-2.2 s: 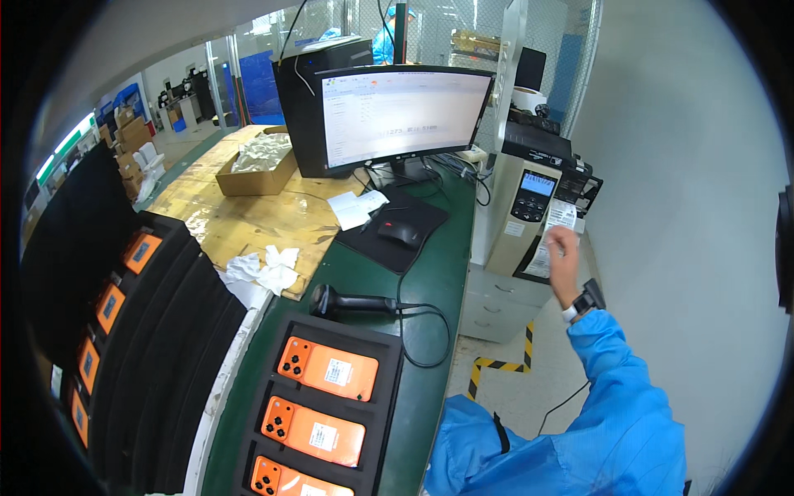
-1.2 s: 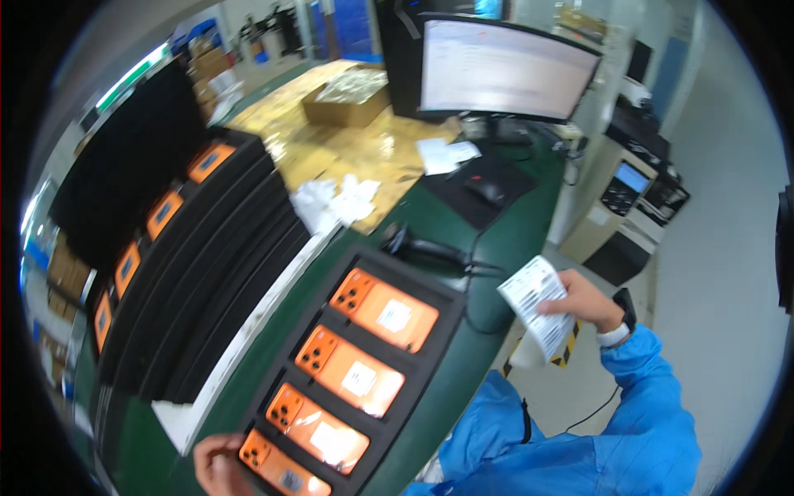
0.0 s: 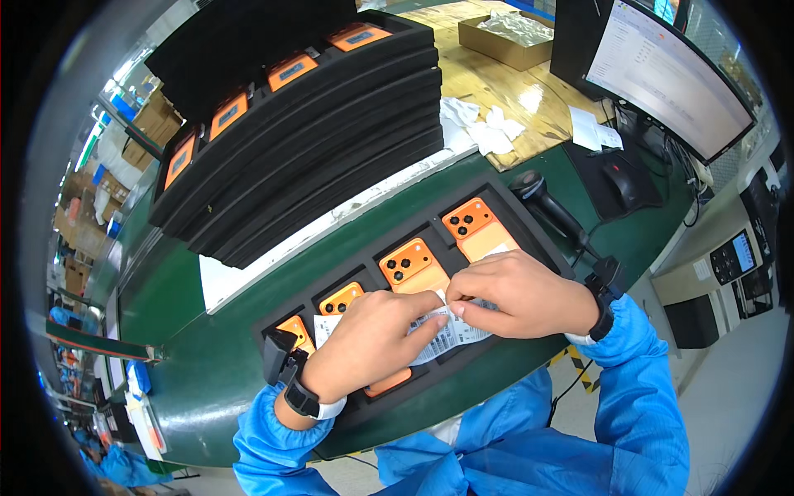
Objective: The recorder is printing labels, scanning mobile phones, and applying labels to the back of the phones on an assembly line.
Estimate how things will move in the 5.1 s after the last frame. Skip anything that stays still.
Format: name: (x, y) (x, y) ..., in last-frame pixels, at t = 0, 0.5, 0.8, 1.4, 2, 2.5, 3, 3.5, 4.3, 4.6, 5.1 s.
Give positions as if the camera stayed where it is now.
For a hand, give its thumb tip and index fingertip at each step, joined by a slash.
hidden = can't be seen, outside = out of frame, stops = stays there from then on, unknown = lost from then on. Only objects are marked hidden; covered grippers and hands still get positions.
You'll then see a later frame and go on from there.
orange phone: (414, 269) (414, 269) (414, 269) (414, 269) (414, 269) (414, 269) (414, 269) (414, 269) (414, 269) (414, 269) (399, 285)
white barcode label strip: (428, 332) (438, 334) (442, 332) (447, 318) (483, 312) (475, 333) (465, 335) (414, 350) (411, 339) (420, 350) (418, 360)
white barcode label: hidden hidden hidden (497, 311) (547, 206) (490, 218) (495, 208) stops
white barcode label: hidden hidden hidden hidden hidden hidden hidden hidden (462, 315) (512, 252) (449, 247)
left hand: (443, 321)/(437, 313) (449, 311)/(441, 306) (456, 306)/(448, 304) (457, 294)/(449, 293) (524, 276)/(525, 272) (499, 300)/(498, 296) (479, 314)/(469, 307) (409, 332)/(398, 326) (413, 323)/(405, 314) (431, 326)/(427, 316) (426, 343)/(429, 335)
right hand: (461, 313)/(459, 303) (466, 299)/(467, 297) (470, 298)/(472, 294) (488, 282)/(486, 281) (571, 201)/(564, 196) (515, 221)/(509, 200) (521, 241)/(509, 226) (457, 335)/(453, 317) (445, 303)/(445, 295) (513, 241)/(507, 222) (478, 251)/(463, 231)

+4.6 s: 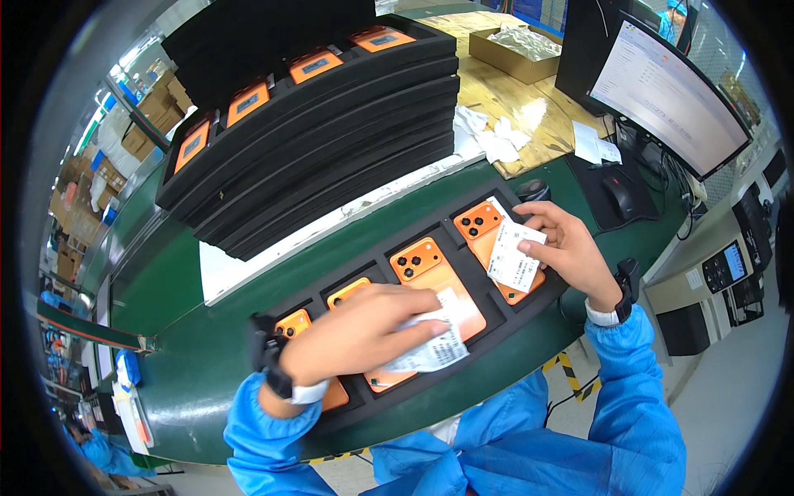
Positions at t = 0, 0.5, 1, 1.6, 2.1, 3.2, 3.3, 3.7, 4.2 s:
orange phone: (438, 286) (416, 280) (412, 284) (424, 277) stops
orange phone: (351, 298) (351, 298) (351, 298) (351, 298) (351, 298) (351, 298) (351, 298) (357, 305) (348, 316)
white barcode label strip: (429, 346) (429, 356) (423, 361) (411, 346) (399, 363) (379, 348) (372, 345) (399, 373) (369, 388)
white barcode label: (515, 255) (456, 249) (426, 258) (444, 242) stops
white barcode label: hidden hidden hidden hidden hidden (434, 328) (454, 304) (443, 280) (384, 292)
left hand: (441, 322)/(435, 314) (436, 339)/(437, 332) (427, 348)/(429, 338) (414, 345)/(410, 327) (401, 352)/(394, 344) (376, 337)/(373, 336) (360, 330)/(359, 332) (406, 355)/(408, 350) (369, 376)/(381, 364)
right hand: (518, 245)/(512, 226) (485, 253)/(470, 234) (451, 298)/(428, 262) (431, 358)/(438, 336) (404, 341)/(406, 328) (425, 322)/(427, 314) (447, 295)/(448, 287) (450, 278)/(445, 261) (402, 319)/(385, 285)

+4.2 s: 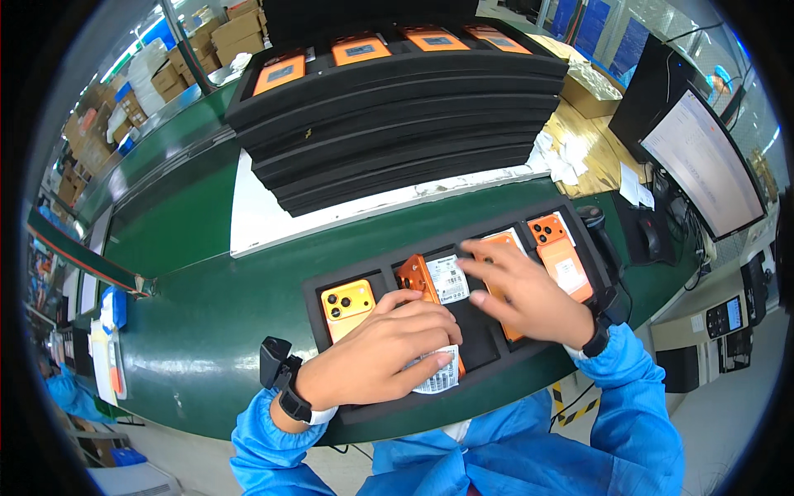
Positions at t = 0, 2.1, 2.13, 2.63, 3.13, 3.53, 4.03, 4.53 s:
orange phone: (561, 257) (561, 257) (561, 257) (561, 257) (561, 257) (557, 259) (602, 165) (501, 27)
orange phone: (507, 275) (507, 275) (507, 275) (507, 275) (507, 275) (506, 285) (534, 178) (443, 27)
orange phone: (424, 293) (440, 322) (440, 322) (440, 322) (440, 322) (429, 317) (403, 208) (360, 35)
orange phone: (350, 311) (360, 330) (359, 330) (349, 332) (364, 337) (355, 334) (263, 232) (275, 60)
black foam tray: (474, 304) (474, 304) (474, 304) (474, 304) (474, 304) (467, 301) (474, 193) (405, 32)
white barcode label strip: (437, 371) (430, 306) (422, 303) (368, 303) (381, 297) (373, 295) (303, 168) (307, 42)
white barcode label: (564, 226) (564, 226) (564, 226) (564, 226) (564, 226) (563, 229) (599, 128) hidden
white barcode label: (512, 237) (512, 237) (512, 237) (512, 237) (512, 237) (516, 246) (535, 130) hidden
white barcode label: (447, 278) (444, 260) (444, 260) (444, 260) (444, 260) (442, 269) (417, 144) (375, 29)
left hand: (443, 357)/(454, 346) (403, 370)/(385, 350) (404, 372)/(383, 350) (390, 377)/(360, 358) (348, 360)/(338, 342) (338, 377)/(300, 338) (209, 293)/(188, 243) (222, 86)/(232, 95)
right hand: (472, 305)/(459, 270) (455, 308)/(444, 288) (453, 307)/(441, 284) (402, 319)/(383, 284) (523, 284)/(517, 252) (590, 284)/(597, 249) (640, 191)/(639, 163) (559, 48)/(545, 43)

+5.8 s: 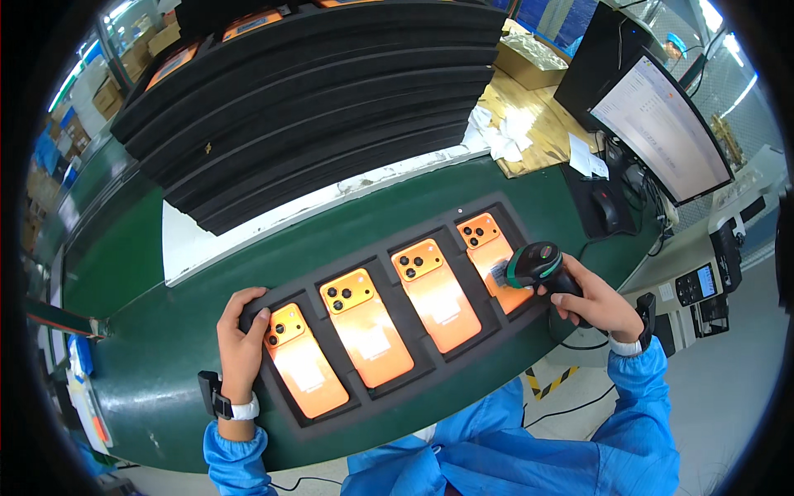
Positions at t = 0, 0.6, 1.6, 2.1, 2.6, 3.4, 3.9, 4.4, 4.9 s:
black barcode scanner: (542, 269) (418, 341) (546, 196) (544, 183) (554, 197) stops
left hand: (264, 314)/(262, 295) (260, 318)/(268, 292) (255, 303)/(256, 283) (250, 304)/(251, 285) (233, 302)/(235, 285) (197, 329)/(202, 318) (272, 287)/(276, 277) (249, 298)/(256, 295) (250, 293)/(257, 288)
right hand: (556, 300)/(543, 260) (455, 368)/(429, 302) (552, 217)/(548, 186) (554, 189)/(555, 164) (485, 222)/(465, 196) (455, 233)/(425, 212) (487, 214)/(474, 196) (469, 225)/(461, 202) (468, 225)/(459, 206)

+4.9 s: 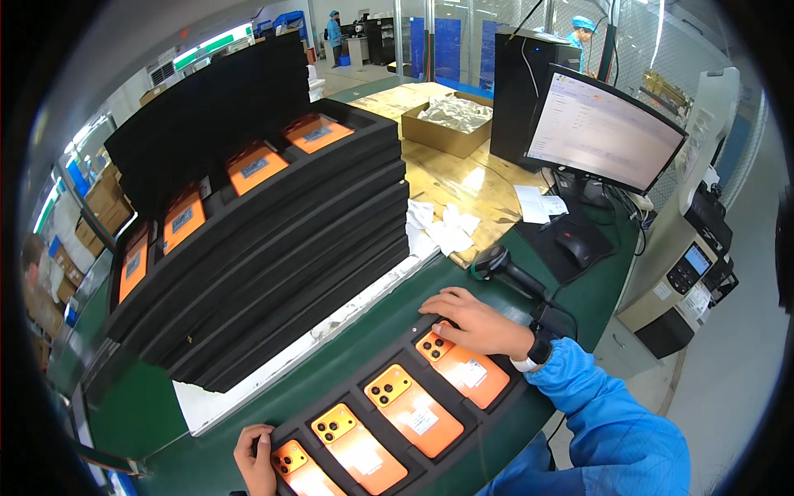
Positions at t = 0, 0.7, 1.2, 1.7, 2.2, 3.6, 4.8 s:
left hand: (266, 436)/(271, 429) (266, 438)/(272, 431) (266, 444)/(259, 425) (263, 440)/(259, 424) (248, 436)/(254, 420) (258, 438)/(251, 420) (250, 429)/(250, 415)
right hand: (438, 328)/(425, 312) (437, 330)/(424, 312) (430, 331)/(417, 312) (430, 333)/(418, 313) (424, 329)/(414, 310) (421, 329)/(411, 310) (662, 309)/(659, 306)

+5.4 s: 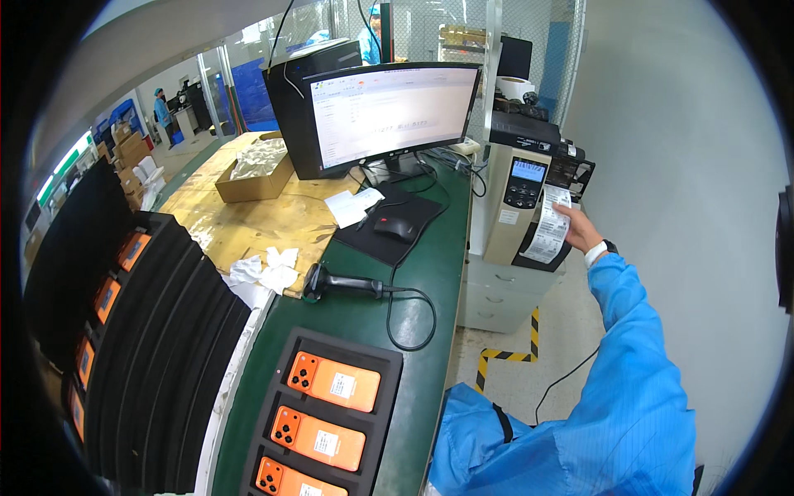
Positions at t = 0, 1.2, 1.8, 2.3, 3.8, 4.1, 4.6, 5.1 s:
white barcode label strip: (548, 226) (310, 479) (304, 440) (308, 440) (262, 467) (261, 463) (264, 485) (293, 468)
white barcode label: hidden hidden hidden hidden (311, 369) (307, 365) (313, 353) (313, 353)
orange phone: (334, 381) (334, 381) (334, 381) (334, 381) (297, 390) (298, 388) (308, 390) (308, 390)
left hand: outside outside (335, 431)/(331, 433) (336, 427)/(334, 431) (364, 425)/(362, 415) (365, 418)/(362, 409) (371, 436)/(363, 435) (334, 463)/(319, 456)
right hand: (555, 203)/(548, 201) (361, 435)/(357, 428) (347, 417)/(344, 411) (338, 411)/(340, 409) (339, 356)/(320, 344) (345, 386)/(314, 369) (337, 330)/(315, 319) (355, 431)/(349, 421)

